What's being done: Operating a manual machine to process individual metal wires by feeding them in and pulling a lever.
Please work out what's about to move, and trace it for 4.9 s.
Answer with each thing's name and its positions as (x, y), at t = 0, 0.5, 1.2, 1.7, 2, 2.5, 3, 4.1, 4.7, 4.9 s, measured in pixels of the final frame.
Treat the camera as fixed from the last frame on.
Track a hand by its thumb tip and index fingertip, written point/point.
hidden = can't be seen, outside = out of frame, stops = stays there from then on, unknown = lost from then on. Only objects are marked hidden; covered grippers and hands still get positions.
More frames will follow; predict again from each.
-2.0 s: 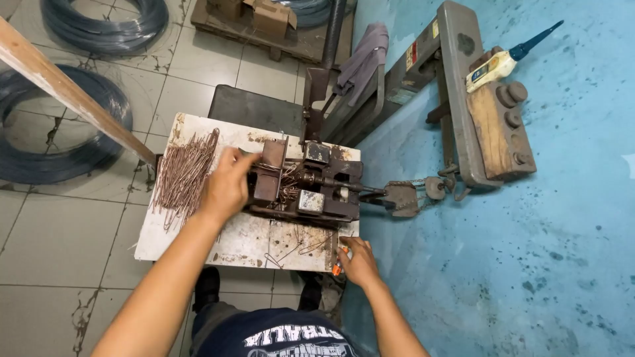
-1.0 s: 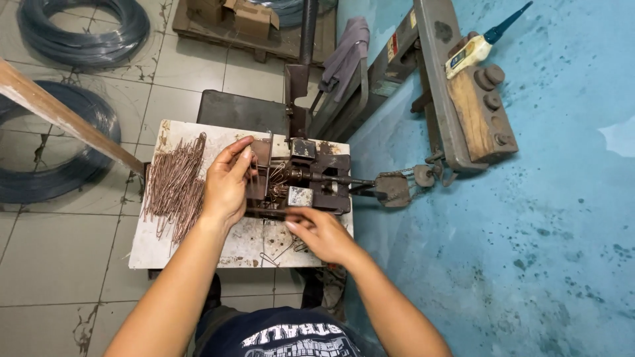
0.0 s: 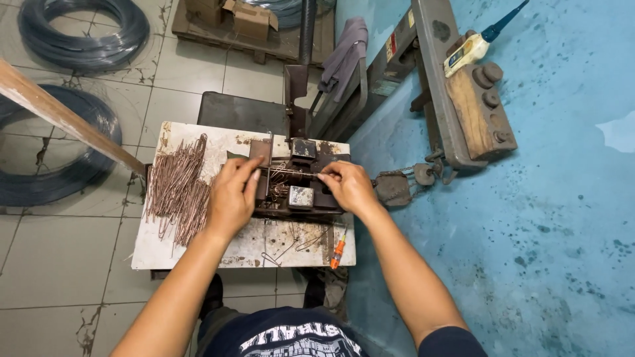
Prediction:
black-handled clamp lever: (301, 65) (301, 65) (301, 65) (301, 65) (301, 65) (301, 65) (309, 71) (308, 200) stops
black metal crank handle: (361, 188) (361, 188) (365, 186) (357, 167) (355, 192) (356, 201) (357, 203) (357, 187) (377, 162) (359, 157)
copper-colored hairpin wire: (288, 172) (288, 174) hidden hidden hidden hidden hidden (258, 168) stops
left hand: (258, 173)/(263, 161) (279, 183)/(277, 171) (268, 178)/(274, 174) (264, 182)/(278, 162) (268, 189)/(280, 162) (304, 81)/(281, 48) (348, 31)/(340, 42) (331, 237)/(320, 242) stops
right hand: (323, 180)/(322, 176) (307, 187)/(307, 185) (368, 204)/(379, 182) (354, 191)/(357, 157) (353, 201)/(354, 199) (341, 241)/(348, 210) (344, 240)/(347, 216) (353, 213)/(353, 206) (408, 160)/(405, 146) (361, 140)/(365, 138)

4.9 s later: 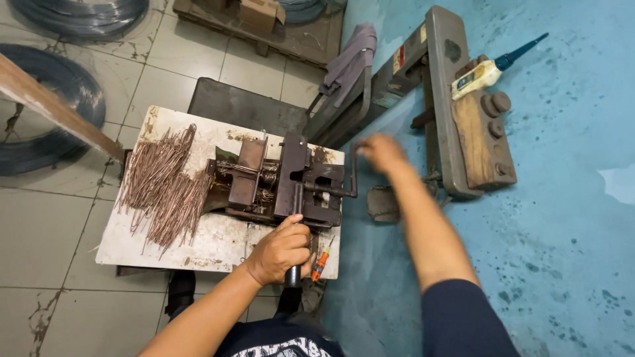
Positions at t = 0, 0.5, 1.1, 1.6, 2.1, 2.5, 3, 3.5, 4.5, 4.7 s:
black-handled clamp lever: (297, 210) (297, 210) (298, 211) (297, 212) (298, 207) (297, 209) (297, 205) (306, 189) (305, 71) (304, 68)
black metal crank handle: (353, 170) (373, 209) (348, 224) (352, 172) (373, 216) (359, 165) (348, 218) (369, 236) (368, 227) (358, 213)
left hand: (316, 257)/(304, 260) (313, 254)/(302, 259) (313, 254)/(300, 259) (314, 257)/(303, 260) (315, 252)/(304, 257) (316, 255)/(305, 258) (319, 253)/(304, 253) (343, 229)/(323, 236) (299, 83)/(305, 54) (266, 140)/(275, 129)
right hand: (357, 151)/(362, 149) (396, 244)/(391, 235) (346, 270)/(347, 254) (355, 155)/(353, 155) (390, 255)/(386, 246) (365, 144)/(366, 137) (321, 254)/(336, 261) (344, 252)/(369, 270) (347, 246)/(357, 248) (340, 230)/(349, 223)

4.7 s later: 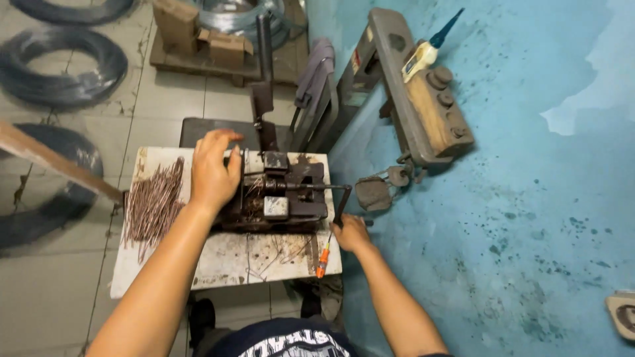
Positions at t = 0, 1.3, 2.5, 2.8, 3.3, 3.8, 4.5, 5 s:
copper-colored hairpin wire: hidden hidden hidden hidden (155, 185) (243, 211) (261, 185) (261, 191)
left hand: (239, 152)/(244, 140) (244, 189)/(248, 194) (197, 205)/(199, 201) (202, 206)/(201, 204) (161, 184)/(157, 181) (215, 199)/(211, 196) (243, 203)/(238, 183) (250, 201)/(247, 187)
right hand: (332, 226)/(341, 218) (345, 238)/(354, 255) (313, 256)/(315, 243) (325, 262)/(328, 250) (280, 243)/(277, 229) (282, 231)/(280, 226) (291, 182)/(290, 181) (280, 205)/(279, 203)

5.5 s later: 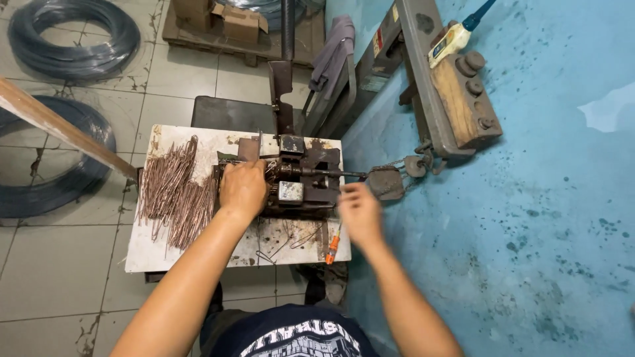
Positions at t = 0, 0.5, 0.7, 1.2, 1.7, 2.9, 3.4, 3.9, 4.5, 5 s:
black-handled clamp lever: (285, 61) (285, 61) (285, 61) (285, 61) (287, 52) (297, 189) stops
black metal crank handle: (357, 178) (350, 179) (347, 164) (345, 192) (345, 190) (367, 151) (349, 181) (362, 172) (352, 204) (348, 167)
left hand: (263, 184)/(263, 173) (255, 178)/(264, 159) (258, 186)/(268, 155) (261, 190)/(268, 150) (289, 42)/(268, 22) (323, 230)/(311, 231) (322, 230)/(312, 237) (322, 234)/(311, 240) (319, 234)/(306, 242) (319, 233)/(305, 239)
right hand: (345, 202)/(339, 190) (345, 190)/(345, 179) (345, 188)/(348, 153) (345, 208)/(346, 202) (331, 225)/(332, 195) (393, 139)/(396, 127) (343, 211)/(344, 206) (398, 192)/(391, 179) (356, 250)/(361, 242) (345, 165)/(347, 163)

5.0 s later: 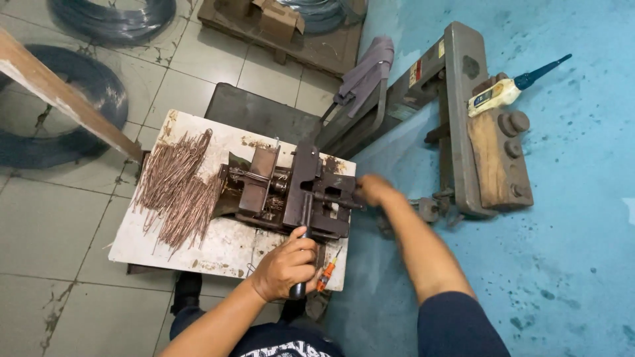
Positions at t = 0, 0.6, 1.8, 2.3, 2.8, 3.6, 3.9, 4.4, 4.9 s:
black-handled clamp lever: (307, 220) (308, 222) (305, 221) (312, 208) (329, 122) (320, 82) stops
black metal crank handle: (359, 196) (372, 178) (356, 221) (380, 245) (390, 261) (378, 251) (378, 257) (385, 267) (385, 268)
left hand: (319, 273)/(304, 277) (322, 272)/(303, 277) (323, 267)/(307, 275) (339, 262)/(320, 268) (374, 84)/(353, 94) (290, 156)/(295, 140) (281, 183)/(281, 181) (286, 174)/(285, 172) (296, 185)/(290, 181)
right hand: (356, 193)/(358, 191) (387, 159)/(389, 149) (342, 252)/(347, 247) (348, 261)/(371, 287) (363, 261)/(372, 279) (353, 258)/(362, 260) (355, 263)/(364, 265) (358, 271)/(369, 278) (357, 271)/(370, 277)

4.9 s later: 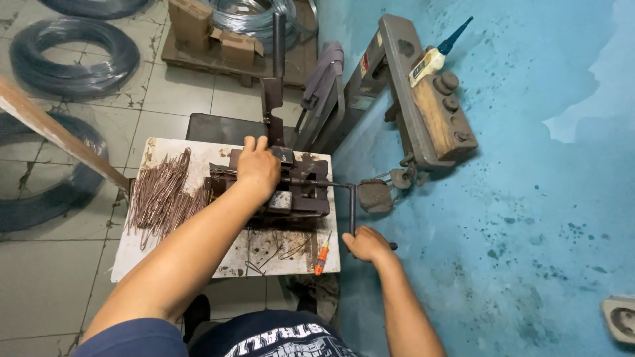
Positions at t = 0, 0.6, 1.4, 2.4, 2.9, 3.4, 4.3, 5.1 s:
black metal crank handle: (352, 211) (347, 207) (337, 192) stops
copper-colored hairpin wire: hidden hidden hidden hidden hidden (177, 144) (166, 199) (263, 173)
left hand: (271, 170)/(266, 170) (261, 169)/(259, 171) (186, 171)/(181, 171) (180, 178)/(192, 180) (190, 172)/(191, 173) (182, 140)/(180, 140) (136, 186)/(137, 181) (245, 187)/(247, 172)
right hand: (340, 236)/(355, 242) (335, 228)/(344, 233) (329, 235)/(335, 223) (270, 259)/(274, 261) (269, 263)/(278, 264) (274, 264)/(284, 267) (194, 222)/(194, 220) (278, 174)/(280, 173)

